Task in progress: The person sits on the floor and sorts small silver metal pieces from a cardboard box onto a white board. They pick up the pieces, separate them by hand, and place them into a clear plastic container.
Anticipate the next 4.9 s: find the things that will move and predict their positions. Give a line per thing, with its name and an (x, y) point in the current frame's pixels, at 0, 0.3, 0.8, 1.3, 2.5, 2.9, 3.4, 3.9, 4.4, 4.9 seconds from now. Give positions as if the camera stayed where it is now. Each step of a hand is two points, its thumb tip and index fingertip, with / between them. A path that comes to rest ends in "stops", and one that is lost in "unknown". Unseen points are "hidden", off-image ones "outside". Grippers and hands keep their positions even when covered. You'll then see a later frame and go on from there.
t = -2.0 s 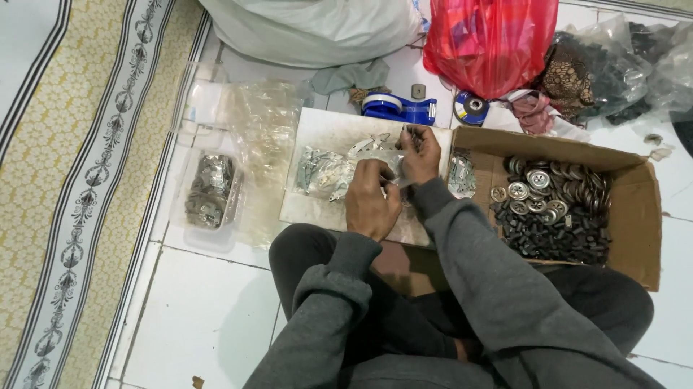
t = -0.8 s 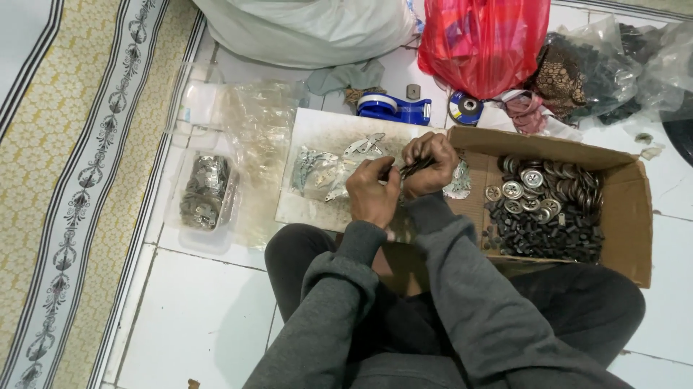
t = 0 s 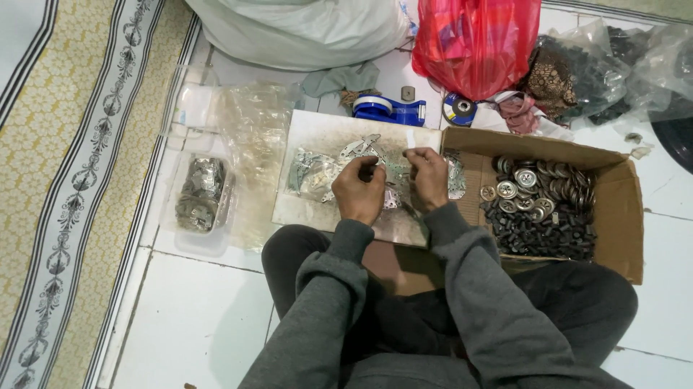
clear plastic bag: (346, 173) (346, 176) (356, 169) (315, 149) (307, 142) (303, 120) (299, 120) (357, 140) (333, 162) (328, 163)
pile of flat silver metal pieces: (392, 189) (392, 189) (392, 189) (392, 189) (343, 186) (353, 178) (357, 180) (368, 181) (372, 188) (386, 196)
left hand: (381, 169)/(376, 162) (377, 167)/(371, 160) (357, 144)/(351, 131) (298, 150)/(296, 145) (275, 125)/(285, 123) (269, 111)/(281, 106) (258, 96)/(269, 93) (338, 138)/(343, 138) (362, 155)/(359, 157) (364, 155)/(362, 161)
right hand: (410, 154)/(406, 155) (398, 182)/(393, 173) (367, 167)/(387, 177) (334, 136)/(357, 149) (348, 182)/(353, 134) (319, 204)/(319, 172) (358, 193)/(379, 145) (368, 177)/(365, 161) (380, 163)/(382, 166) (407, 122)/(400, 145)

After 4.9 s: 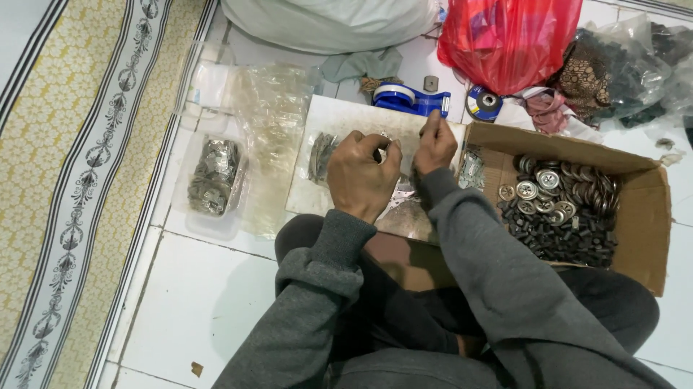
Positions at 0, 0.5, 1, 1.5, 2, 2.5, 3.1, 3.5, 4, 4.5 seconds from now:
handful of silver metal pieces: (424, 146) (437, 143) (466, 144) (462, 145) (450, 142) (436, 144) (435, 135) (416, 154) (441, 149) (447, 152)
left hand: (391, 146)/(387, 152) (405, 165)/(400, 152) (410, 172)/(400, 159) (410, 173)/(400, 160) (412, 166)/(410, 155) (412, 158)/(404, 153) (399, 166)/(390, 156) (399, 169)/(388, 158) (420, 176)/(405, 166) (406, 176)/(393, 161)
right hand: (434, 112)/(423, 137) (446, 103)/(440, 124) (497, 99)/(481, 119) (491, 110)/(475, 126) (477, 109)/(466, 126) (451, 109)/(448, 122) (429, 102)/(430, 122) (430, 116)/(421, 135) (467, 117)/(455, 131) (466, 131)/(448, 142)

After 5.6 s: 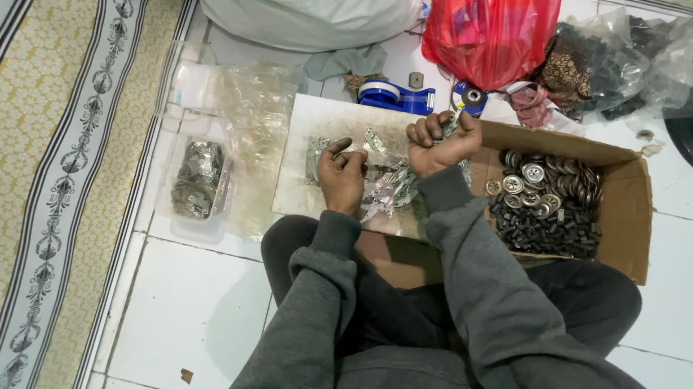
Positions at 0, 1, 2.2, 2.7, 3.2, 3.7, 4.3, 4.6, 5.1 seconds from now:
clear plastic bag: (330, 162) (319, 153) (311, 132) (324, 130) (307, 138) (312, 130) (325, 132) (337, 130) (332, 127)
pile of flat silver metal pieces: (390, 186) (390, 186) (390, 186) (390, 186) (359, 186) (363, 167) (357, 173) (357, 177) (337, 197)
left hand: (363, 154)/(350, 142) (312, 135)/(310, 134) (303, 117)/(317, 137) (292, 131)/(288, 120) (274, 118)/(288, 119) (277, 110)/(292, 114) (301, 121)/(314, 124) (315, 123)/(329, 128) (311, 128)/(320, 130)
right hand: (461, 111)/(445, 124) (374, 95)/(381, 105) (322, 96)/(318, 78) (350, 97)/(346, 95) (353, 229)/(381, 157) (345, 178)/(355, 141) (363, 157)/(378, 157) (379, 138)/(388, 151) (425, 97)/(405, 132)

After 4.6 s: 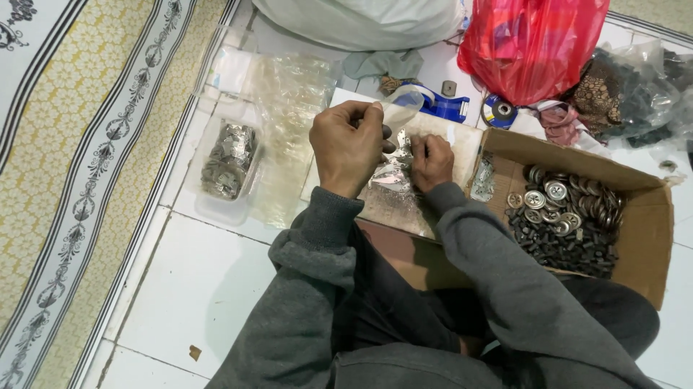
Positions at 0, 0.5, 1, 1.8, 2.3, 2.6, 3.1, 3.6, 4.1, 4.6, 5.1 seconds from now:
clear plastic bag: (394, 119) (391, 115) (388, 121) (386, 121) (385, 122) (385, 121) (384, 120) (358, 114) (362, 110) (363, 106) (350, 111)
handful of silver metal pieces: hidden (448, 129) (451, 64) (416, 80) (395, 92) (401, 82) hidden hidden hidden hidden hidden
left hand: (375, 110)/(385, 116) (371, 113)/(377, 117) (373, 105)/(381, 122) (376, 105)/(382, 120) (377, 108)/(384, 122) (375, 106)/(381, 125) (373, 106)/(378, 122) (338, 125)/(333, 145) (334, 106)/(328, 104) (332, 85)/(339, 109) (324, 97)/(338, 100)
right hand: (413, 137)/(420, 151) (468, 100)/(443, 133) (512, 3)/(453, 61) (428, 34)/(423, 72) (417, 40)/(423, 69) (404, 42)/(416, 75) (433, 32)/(425, 62) (379, 87)/(390, 107) (374, 80)/(379, 90) (403, 65)/(394, 69) (384, 202)/(426, 139)

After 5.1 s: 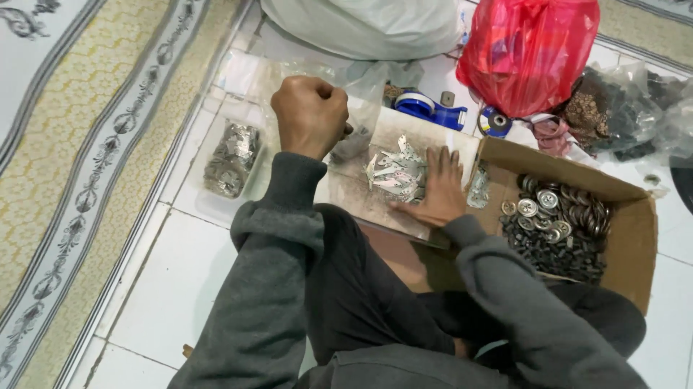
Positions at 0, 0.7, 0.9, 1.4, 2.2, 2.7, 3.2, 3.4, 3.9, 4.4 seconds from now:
pile of flat silver metal pieces: (398, 173) (392, 169) (389, 170) (385, 175) (385, 185) stops
handful of silver metal pieces: hidden hidden hidden hidden (450, 142) (428, 67) (387, 85) (388, 84) (387, 77) (386, 74)
left hand: (335, 102)/(348, 105) (344, 101)/(352, 102) (343, 104)/(349, 107) (349, 110)/(355, 113) (349, 105)/(352, 102) (350, 105)/(357, 117) (355, 107)/(362, 122) (355, 107)/(364, 121) (355, 103)/(363, 117) (357, 102)/(364, 114)
right hand: (386, 207)/(428, 148) (381, 170)/(386, 160) (383, 167)/(390, 161) (394, 152)/(401, 161) (469, 110)/(460, 126) (470, 1)/(444, 37) (409, 20)/(409, 60) (401, 27)/(405, 57) (393, 32)/(400, 59) (391, 36)/(392, 32)

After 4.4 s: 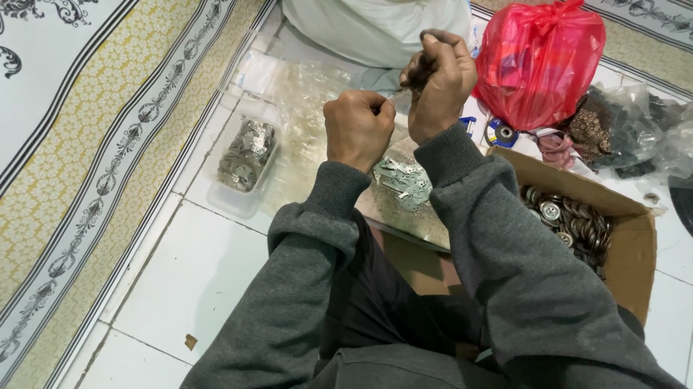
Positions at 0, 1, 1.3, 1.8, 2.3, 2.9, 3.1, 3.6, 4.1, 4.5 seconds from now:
pile of flat silver metal pieces: (404, 182) (403, 177) (399, 169) (403, 165) (406, 177) stops
handful of silver metal pieces: hidden hidden hidden hidden (436, 147) (482, 72) (464, 31) (413, 79) (413, 74) hidden
left hand: (389, 101)/(393, 113) (377, 98)/(381, 99) (379, 100)/(381, 102) (379, 101)/(381, 104) (380, 106)/(384, 108) (382, 105)/(389, 116) (378, 105)/(387, 118) (379, 103)/(387, 111) stops
right hand: (427, 41)/(427, 38) (398, 207)/(405, 151) (390, 189)/(392, 157) (412, 159)/(414, 159) (445, 130)/(435, 145) (505, 24)/(486, 69) outside/(457, 24) (414, 35)/(413, 69) (422, 38)/(399, 65) (422, 41)/(408, 59)

